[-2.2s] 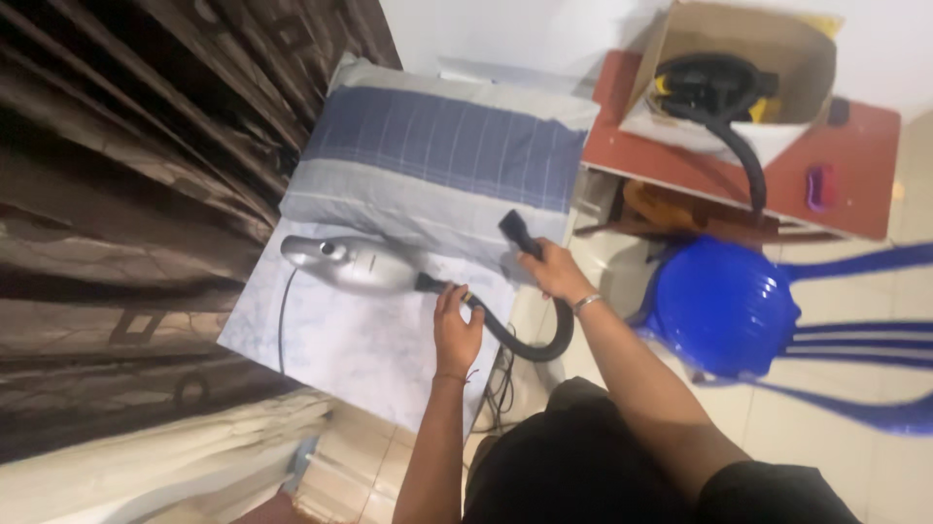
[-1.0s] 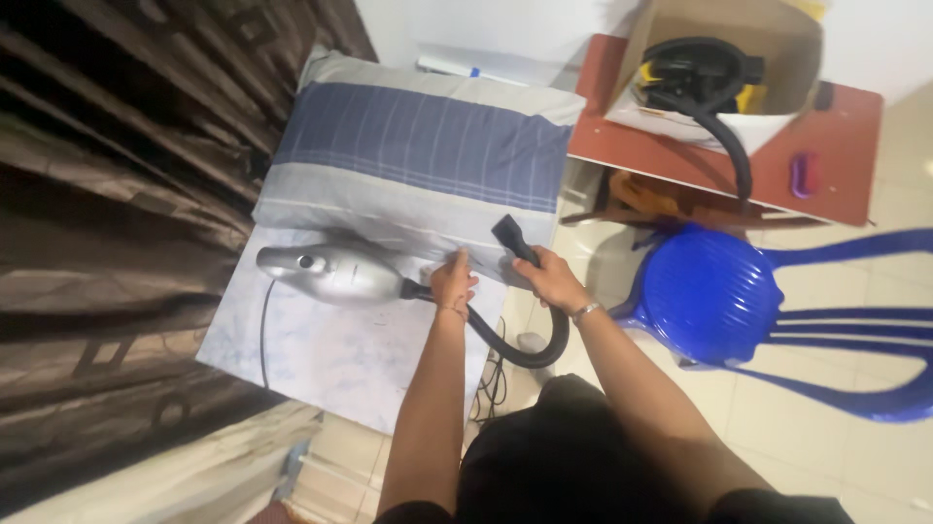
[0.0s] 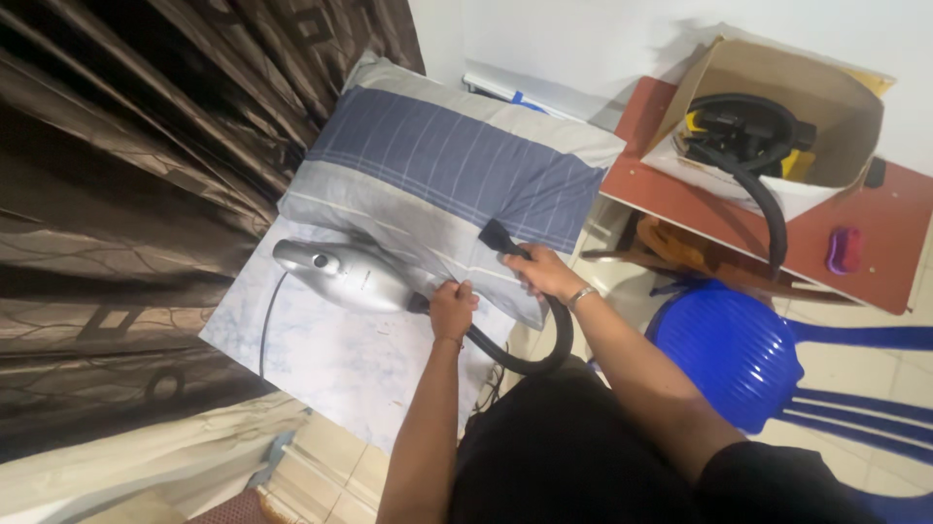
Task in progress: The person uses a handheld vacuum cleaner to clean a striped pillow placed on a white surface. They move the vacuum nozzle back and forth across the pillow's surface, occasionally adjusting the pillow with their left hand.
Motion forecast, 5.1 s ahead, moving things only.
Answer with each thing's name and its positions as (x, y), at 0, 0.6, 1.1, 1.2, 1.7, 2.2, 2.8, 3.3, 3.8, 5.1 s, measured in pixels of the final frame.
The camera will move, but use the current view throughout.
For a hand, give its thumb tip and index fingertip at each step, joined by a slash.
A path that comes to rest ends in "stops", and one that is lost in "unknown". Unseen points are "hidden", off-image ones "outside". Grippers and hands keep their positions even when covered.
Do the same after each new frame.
silver handheld vacuum with black hose: (357, 281) (358, 268) (351, 271) (349, 273) (357, 268) (348, 270) (353, 261) (364, 268) (360, 274) (348, 298)
blue and grey striped pillow: (445, 178) (442, 165) (434, 172) (431, 174) (442, 170) (424, 177) (438, 167) stops
left hand: (468, 282)/(470, 296) (511, 262)/(498, 278) (489, 280)/(482, 286) (488, 286)/(484, 295) (507, 276)/(498, 286) (526, 269)/(528, 261) (542, 241)/(529, 200) (543, 290)/(544, 279) (497, 274)/(499, 256) (318, 289)/(313, 254)
right hand: (503, 257)/(510, 265) (560, 289)/(561, 295) (549, 248)/(547, 256) (548, 232)/(546, 244) (569, 246)/(566, 260) (572, 255)/(577, 263) (566, 229)/(575, 229) (566, 239)/(581, 228) (538, 265)/(548, 241) (480, 276)/(483, 246)

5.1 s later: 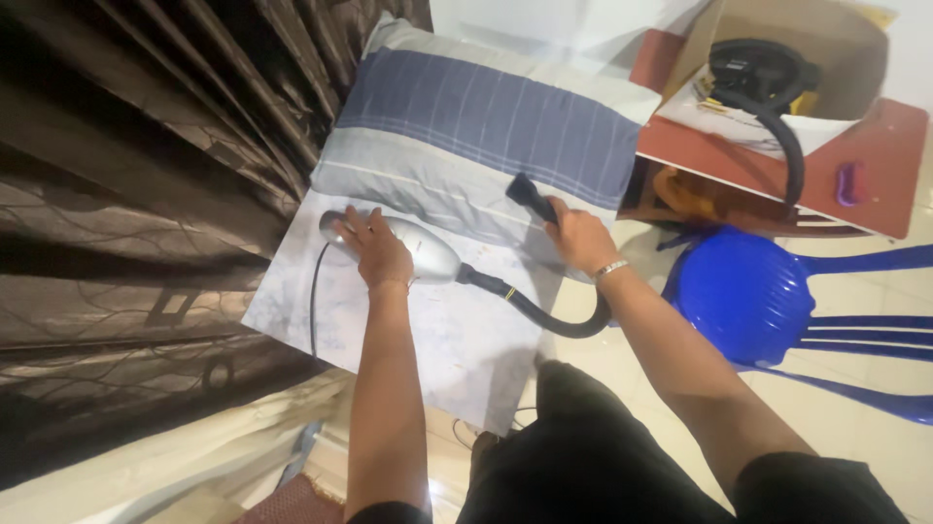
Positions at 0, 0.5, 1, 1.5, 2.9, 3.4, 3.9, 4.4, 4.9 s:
silver handheld vacuum with black hose: (415, 253) (414, 244) (419, 243) (422, 244) (417, 248) (429, 284) (498, 251) (561, 257) (493, 219)
left hand: (385, 245)/(377, 210) (389, 238)/(382, 208) (393, 235)/(384, 204) (389, 244)/(382, 199) (376, 227)/(379, 217) (399, 254)/(391, 246) (489, 269)/(487, 273) (569, 266)/(577, 272) (511, 204)/(525, 225)
right hand: (548, 227)/(549, 198) (496, 171)/(500, 146) (502, 168)/(507, 146) (562, 219)/(569, 198) (563, 196)/(571, 179) (617, 198)/(632, 178) (626, 159)/(635, 148) (608, 168)/(607, 161) (505, 140)/(495, 116)

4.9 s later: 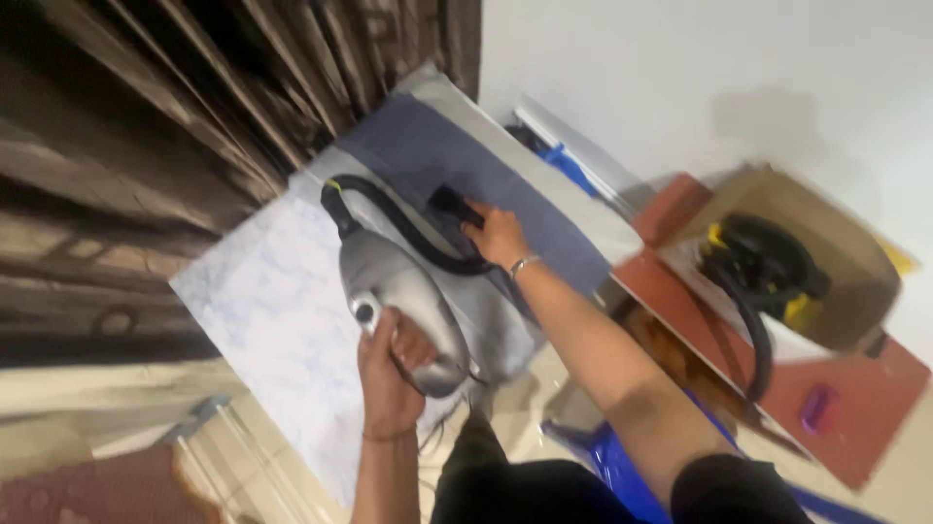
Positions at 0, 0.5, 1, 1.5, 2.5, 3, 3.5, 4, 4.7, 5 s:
silver handheld vacuum with black hose: (398, 303) (375, 269) (447, 262) (472, 292) (413, 388) (338, 350) (331, 354) (431, 369) (446, 319) (412, 324)
left hand: (388, 310)/(394, 334) (366, 247)/(373, 268) (462, 224)/(471, 238) (488, 279)/(500, 290) (419, 398)/(428, 418) (340, 353)/(351, 366) (317, 368)/(324, 384) (425, 397)/(421, 419) (455, 347)/(450, 355) (400, 367)/(388, 379)
right hand: (465, 227)/(468, 200) (447, 150)/(450, 139) (469, 125)/(476, 124) (489, 153)/(479, 134) (470, 259)/(458, 233) (380, 191)/(368, 168) (422, 213)/(413, 184) (570, 295)/(581, 266) (601, 275)/(623, 261) (570, 327)/(594, 312)

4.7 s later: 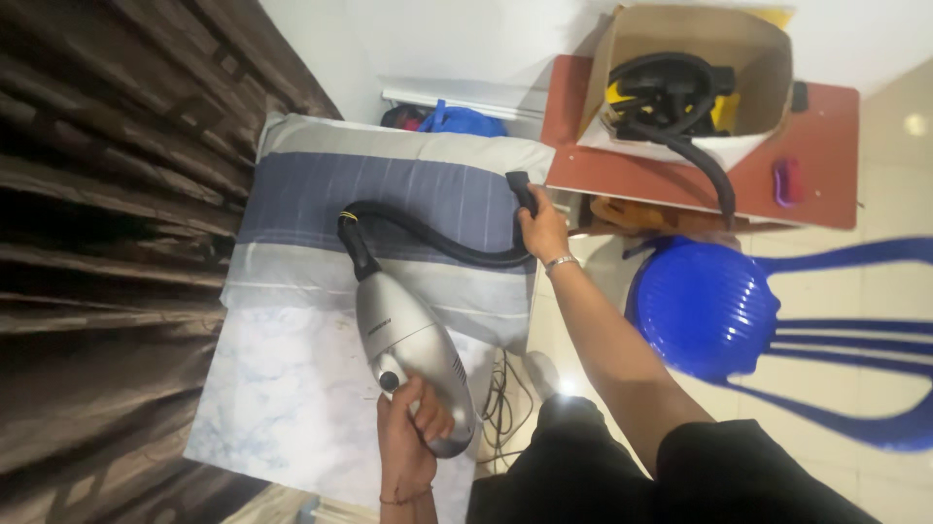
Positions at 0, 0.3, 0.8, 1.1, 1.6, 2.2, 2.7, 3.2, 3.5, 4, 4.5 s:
silver handheld vacuum with black hose: (410, 349) (385, 374) (365, 400) (395, 361) (361, 351) (389, 350) (385, 348) (383, 366) (385, 361) (394, 365) (384, 367)
left hand: (416, 377)/(418, 386) (387, 425)/(386, 440) (340, 442)/(332, 433) (351, 378)/(358, 366) (325, 342)/(325, 340) (353, 363)/(355, 334) (351, 363)/(357, 333) (355, 381)/(359, 347) (361, 376)/(364, 341) (367, 376)/(372, 346) (354, 380)/(361, 356)
right hand: (522, 210)/(531, 185) (525, 273)/(537, 246) (563, 336)/(554, 299) (502, 302)/(511, 267) (474, 331)/(487, 293) (464, 308)/(481, 269) (459, 301)/(471, 262) (456, 323)/(472, 291) (430, 304)/(444, 273) (465, 345)/(475, 311) (474, 374)/(496, 338)

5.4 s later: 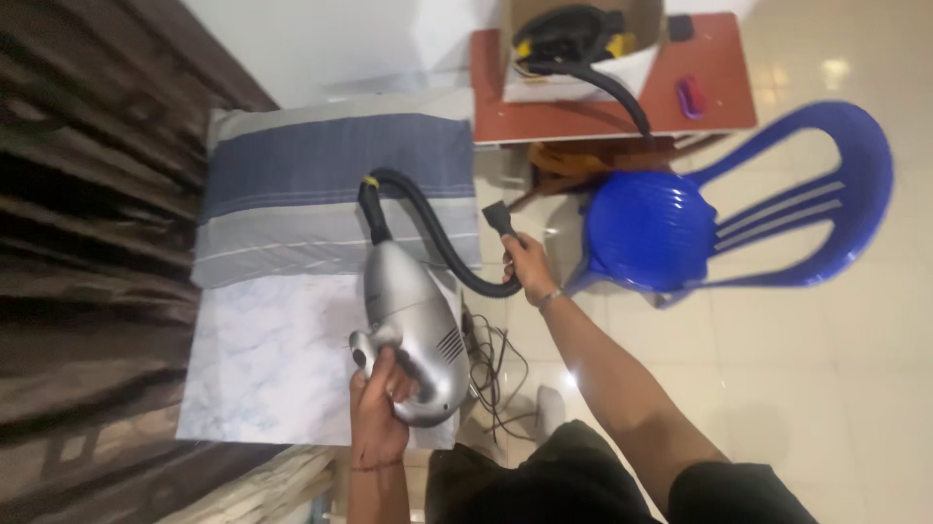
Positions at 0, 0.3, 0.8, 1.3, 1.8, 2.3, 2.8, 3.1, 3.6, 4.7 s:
silver handheld vacuum with black hose: (413, 327) (406, 359) (390, 313) (416, 257) (419, 282) (385, 361) (313, 384) (320, 379) (413, 312) (326, 240)
left hand: (389, 351)/(390, 364) (382, 387)/(394, 390) (375, 333)/(383, 335) (422, 246)/(429, 256) (419, 286)/(427, 298) (386, 372)/(397, 386) (321, 384)/(335, 391) (322, 381)/(340, 394) (415, 318)/(421, 339) (330, 221)/(340, 229)
right hand: (505, 236)/(501, 240) (475, 252)/(472, 266) (466, 184)/(465, 199) (454, 134)/(454, 151) (454, 156)/(462, 162) (400, 249)/(409, 248) (268, 259)/(279, 250) (287, 253)/(299, 246) (448, 180)/(459, 182) (304, 146)/(290, 140)

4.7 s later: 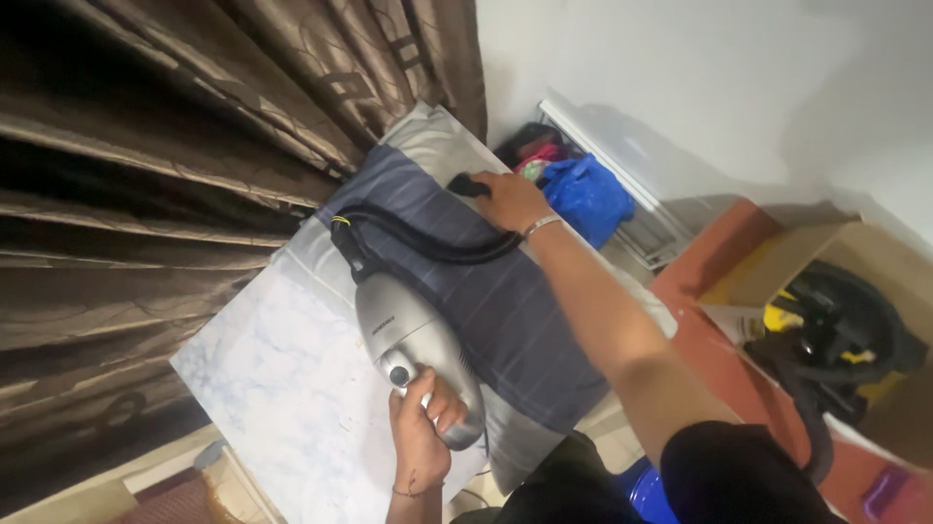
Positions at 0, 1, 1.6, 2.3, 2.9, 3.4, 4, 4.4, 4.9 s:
silver handheld vacuum with black hose: (415, 346) (448, 436) (401, 460) (352, 468) (329, 448) (295, 457) (296, 395) (269, 433) (276, 375)
left hand: (427, 372)/(430, 387) (453, 512)/outside outside outside (297, 512)/outside (267, 520)/outside (271, 449)/(261, 465) (243, 489)/(237, 501) (257, 425)/(253, 436)
right hand: (481, 198)/(475, 178) (635, 333)/(652, 314) (572, 390)/(587, 369) (551, 386)/(570, 366) (519, 361)/(536, 341) (460, 377)/(476, 353) (492, 289)/(507, 271) (417, 359)/(430, 329) (480, 231)/(493, 210)

